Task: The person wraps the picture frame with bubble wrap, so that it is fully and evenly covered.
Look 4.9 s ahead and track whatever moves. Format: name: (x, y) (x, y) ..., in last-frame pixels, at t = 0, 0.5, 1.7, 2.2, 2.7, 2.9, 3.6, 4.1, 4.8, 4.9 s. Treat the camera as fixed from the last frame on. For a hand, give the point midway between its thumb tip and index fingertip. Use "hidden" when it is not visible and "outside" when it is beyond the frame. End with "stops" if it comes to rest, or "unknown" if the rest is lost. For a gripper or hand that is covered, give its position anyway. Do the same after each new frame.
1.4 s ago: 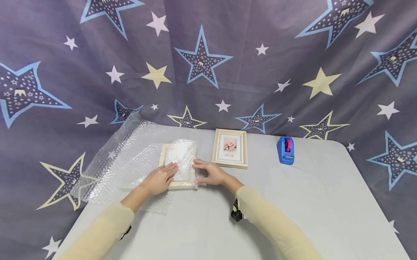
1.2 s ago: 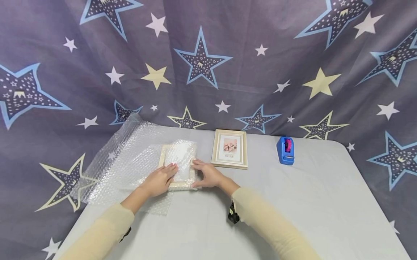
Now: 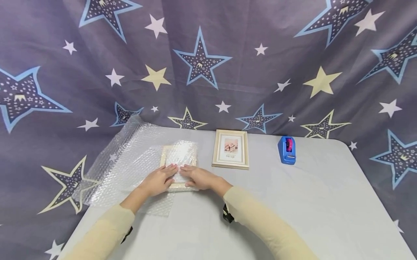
clear bubble wrap sheet: (164, 167) (163, 167) hidden (164, 167) (169, 167) (173, 167) (180, 165) stops
left hand: (172, 173) (157, 164) unknown

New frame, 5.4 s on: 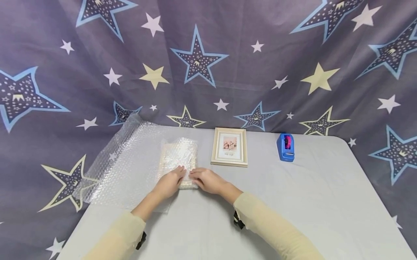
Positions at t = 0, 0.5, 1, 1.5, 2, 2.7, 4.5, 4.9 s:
right hand: (187, 178) (193, 175) (233, 159) (270, 154) (293, 152) (288, 148) stops

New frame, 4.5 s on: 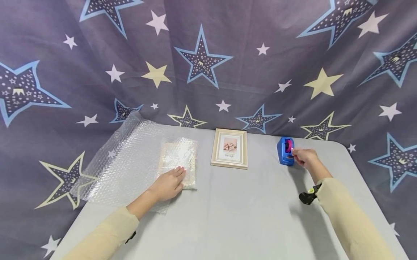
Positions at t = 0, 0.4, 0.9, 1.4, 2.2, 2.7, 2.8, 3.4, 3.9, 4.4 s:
right hand: (286, 152) (287, 152) (288, 153) (287, 158) (285, 164) (285, 162) stops

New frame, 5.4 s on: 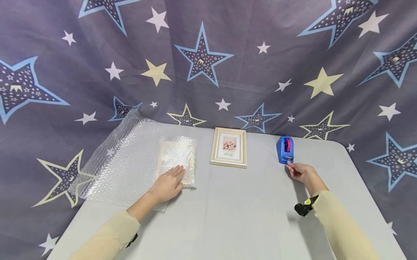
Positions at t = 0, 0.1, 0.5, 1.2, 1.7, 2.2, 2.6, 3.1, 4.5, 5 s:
strip of clear tape: (289, 160) (289, 160) (289, 160) (290, 161) (289, 163) (285, 163) (280, 163) (252, 158) (178, 158) (180, 160)

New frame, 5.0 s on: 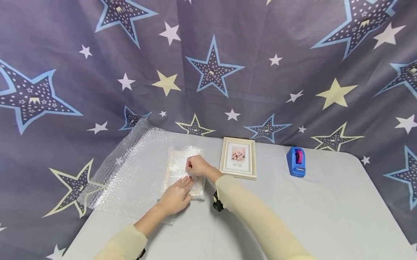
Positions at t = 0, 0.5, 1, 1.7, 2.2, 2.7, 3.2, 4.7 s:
left hand: (187, 186) (188, 187) (188, 187) (189, 187) (190, 187) (189, 184) (186, 176) (183, 174)
right hand: (185, 168) (185, 168) (193, 157) (188, 173) (192, 176) (194, 181) (195, 182) (189, 175)

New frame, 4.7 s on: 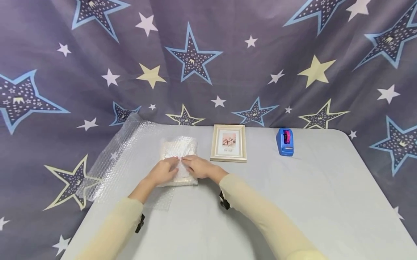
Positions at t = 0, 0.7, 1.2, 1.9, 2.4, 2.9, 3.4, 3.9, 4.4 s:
cream picture frame: (179, 162) (177, 164) (179, 162) (231, 166) (270, 178) (277, 187) (278, 186) (279, 187) (275, 189)
clear bubble wrap sheet: (179, 161) (177, 162) (179, 160) (231, 164) (270, 177) (277, 186) (278, 185) (279, 186) (275, 187)
left hand: (174, 163) (155, 162) (158, 158) (207, 160) (243, 169) (250, 178) (252, 180) (252, 181) (249, 182)
right hand: (180, 164) (190, 160) (195, 158) (246, 160) (284, 172) (293, 178) (292, 175) (292, 176) (288, 176)

